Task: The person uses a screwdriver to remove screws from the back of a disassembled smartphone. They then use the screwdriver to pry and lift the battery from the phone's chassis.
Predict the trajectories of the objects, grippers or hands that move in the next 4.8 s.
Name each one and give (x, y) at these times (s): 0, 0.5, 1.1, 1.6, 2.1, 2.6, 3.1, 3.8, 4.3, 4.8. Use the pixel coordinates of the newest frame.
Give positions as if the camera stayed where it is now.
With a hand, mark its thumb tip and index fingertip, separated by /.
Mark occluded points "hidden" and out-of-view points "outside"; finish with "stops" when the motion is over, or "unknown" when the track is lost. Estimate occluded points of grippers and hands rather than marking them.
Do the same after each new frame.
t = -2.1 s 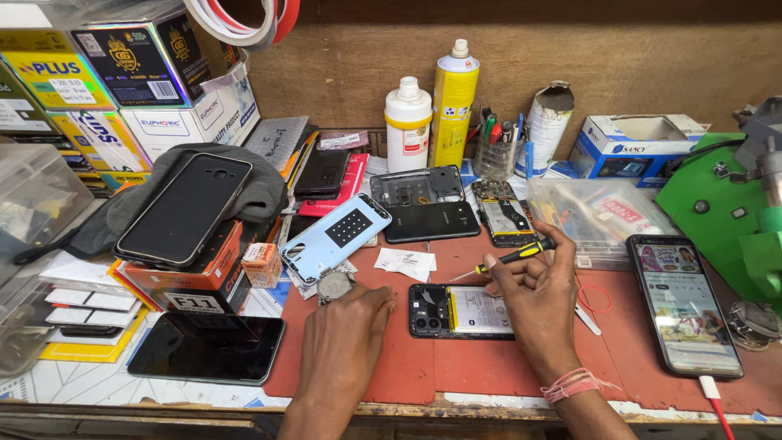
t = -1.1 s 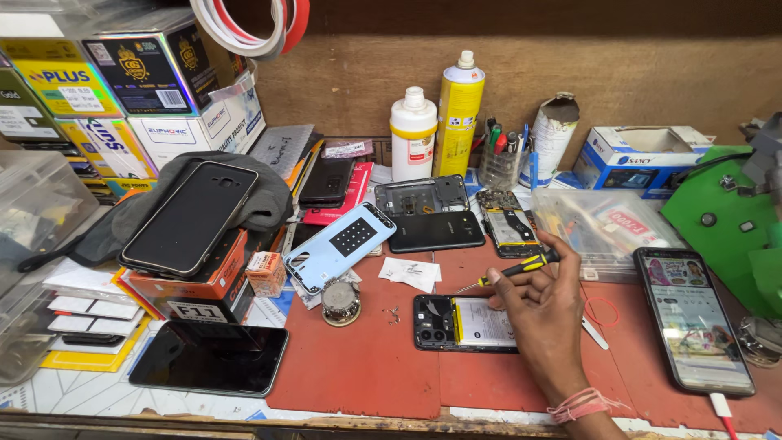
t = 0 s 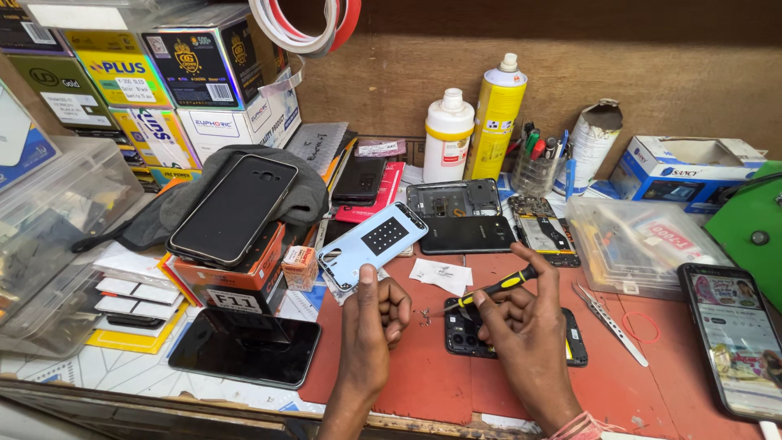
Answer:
yellow and black screwdriver: (491, 290) (492, 291) (545, 312) (526, 315) (527, 317) (526, 318) (528, 318) (527, 318) (521, 323) (528, 319)
left hand: (359, 272)/(398, 321) (386, 275)/(405, 326) (454, 336)/(448, 322) (454, 330)/(447, 321) (454, 331)/(444, 321) (454, 331)/(443, 322) (453, 330)/(444, 321) (459, 335)/(448, 327) (459, 342)/(451, 328) (454, 337)/(450, 328)
right hand: (479, 297)/(515, 249) (481, 300)/(518, 254) (544, 312)/(578, 269) (526, 320)/(549, 272) (528, 321)/(551, 274) (526, 322)/(548, 275) (522, 321)/(548, 277) (521, 320)/(551, 276) (508, 332)/(542, 277) (521, 323)/(554, 272)

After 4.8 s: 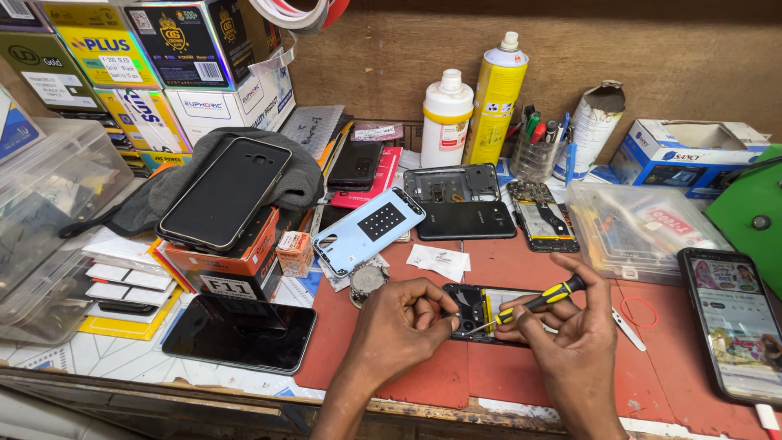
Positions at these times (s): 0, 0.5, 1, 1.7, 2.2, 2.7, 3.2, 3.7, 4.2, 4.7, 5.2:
yellow and black screwdriver: (528, 306) (525, 307) (518, 306) (489, 299) (495, 299) (491, 299) (485, 298) (485, 302) (490, 300) (486, 298) (494, 296)
right hand: (521, 310)/(555, 257) (517, 311)/(551, 259) (501, 316)/(542, 252) (475, 316)/(483, 246) (477, 313)/(495, 252) (479, 314)/(492, 249) (476, 321)/(490, 247) (471, 324)/(485, 259) (477, 323)/(489, 248) (468, 318)/(483, 251) (471, 312)/(498, 257)

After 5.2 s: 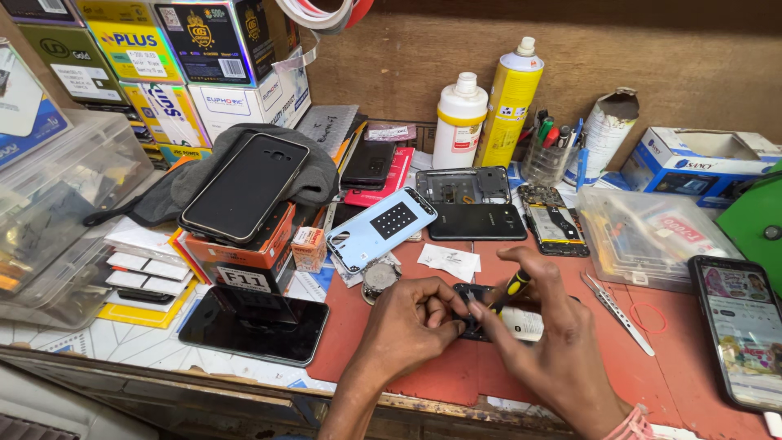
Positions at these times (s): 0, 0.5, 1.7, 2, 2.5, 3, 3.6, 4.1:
yellow and black screwdriver: (506, 295) (501, 299) (499, 297) (539, 300) (541, 305) (537, 306) (522, 299) (504, 280)
left hand: (458, 328)/(459, 318) (447, 332)/(459, 322) (454, 337)/(459, 324) (453, 337)/(458, 326) (460, 335)/(449, 320) (470, 341)/(451, 318) (385, 262)/(410, 315) (355, 259)/(393, 311)
right hand: (482, 310)/(510, 257) (471, 308)/(503, 258) (478, 315)/(509, 250) (523, 300)/(574, 250) (517, 308)/(564, 255) (512, 315)/(554, 263) (513, 302)/(552, 253) (495, 283)/(532, 252)

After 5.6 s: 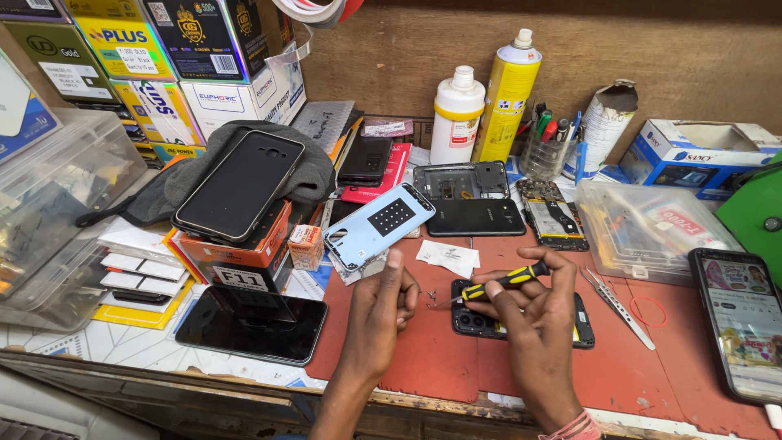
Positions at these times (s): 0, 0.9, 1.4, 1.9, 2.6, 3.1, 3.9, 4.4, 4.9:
yellow and black screwdriver: (495, 286) (519, 284) (523, 288) (519, 286) (516, 288) (519, 289) (498, 279) (477, 260) (478, 256)
left hand: (392, 257)/(407, 307) (443, 304)/(442, 294) (437, 301)/(440, 292) (436, 299)/(439, 293) (436, 301)/(440, 294) (443, 310)/(448, 297) (443, 316)/(451, 307) (439, 314)/(448, 299) (439, 313)/(446, 297)
right hand: (495, 282)/(523, 251) (523, 279)/(558, 249) (523, 282)/(554, 251) (519, 280)/(550, 252) (516, 283)/(547, 254) (514, 284)/(548, 253) (480, 288)/(513, 229) (463, 272)/(471, 215) (461, 269)/(473, 225)

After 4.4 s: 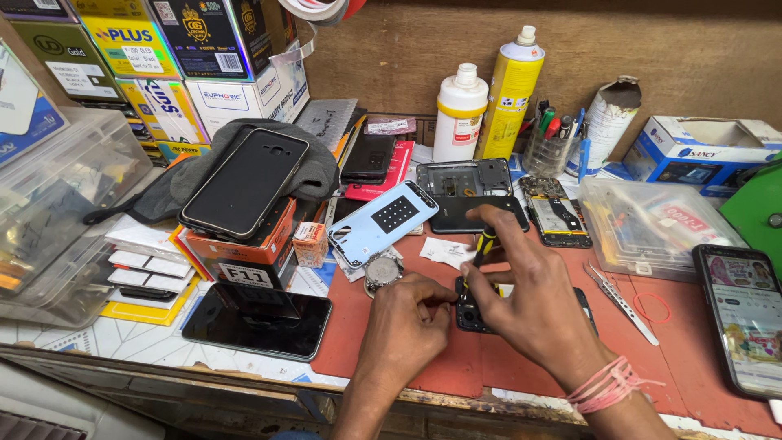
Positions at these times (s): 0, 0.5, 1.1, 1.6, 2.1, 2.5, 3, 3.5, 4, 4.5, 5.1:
yellow and black screwdriver: (480, 255) (481, 252) (481, 252) (482, 252) (488, 256) (490, 257) (493, 257) (504, 260) (515, 262) (501, 261) (492, 255)
left hand: (443, 310)/(452, 295) (442, 308)/(449, 293) (440, 306)/(450, 295) (439, 304)/(448, 293) (441, 304)/(447, 295) (441, 303)/(447, 294) (443, 303)/(449, 293) (442, 294)/(435, 243) (451, 299)/(446, 252) (459, 305)/(459, 256) (466, 305)/(459, 255)
right hand: (467, 267)/(474, 211) (464, 265)/(476, 221) (462, 269)/(471, 213) (459, 271)/(478, 210) (467, 273)/(484, 195) (474, 278)/(483, 211) (475, 277)/(482, 213) (486, 278)/(496, 208) (490, 280)/(508, 211) (476, 274)/(492, 225) (475, 267)/(486, 212)

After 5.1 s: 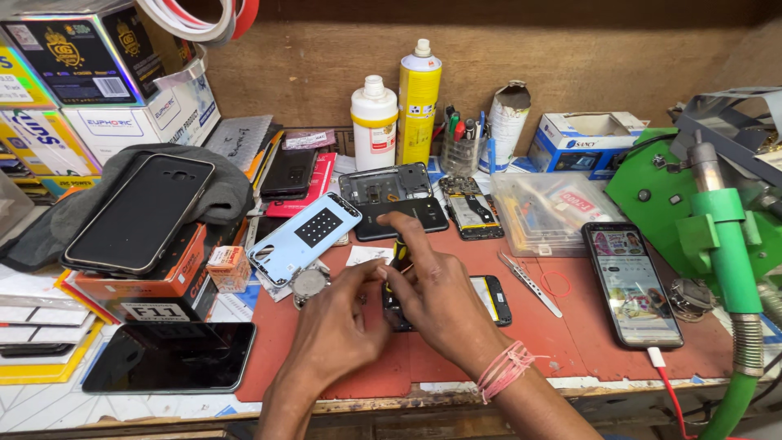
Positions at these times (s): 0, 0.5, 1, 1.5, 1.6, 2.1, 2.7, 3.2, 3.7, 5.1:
yellow and black screwdriver: (398, 258) (395, 260) (398, 254) (395, 257) (397, 255) (390, 254) (405, 263) (432, 263) (421, 271) (417, 276)
left hand: (385, 309)/(375, 262) (412, 327)/(381, 245) (416, 326)/(378, 242) (418, 329)/(368, 240) (420, 333)/(365, 239) (356, 305)/(347, 240) (259, 279)/(274, 259) (340, 285)/(311, 247) (354, 301)/(332, 247) (362, 300)/(330, 256)
right hand: (385, 272)/(388, 219) (382, 275)/(379, 215) (382, 274)/(384, 215) (380, 278)/(383, 220) (380, 275)/(386, 221) (377, 273)/(376, 220) (388, 278)/(398, 225) (425, 265)/(452, 230) (424, 269)/(444, 244) (422, 275)/(441, 248)

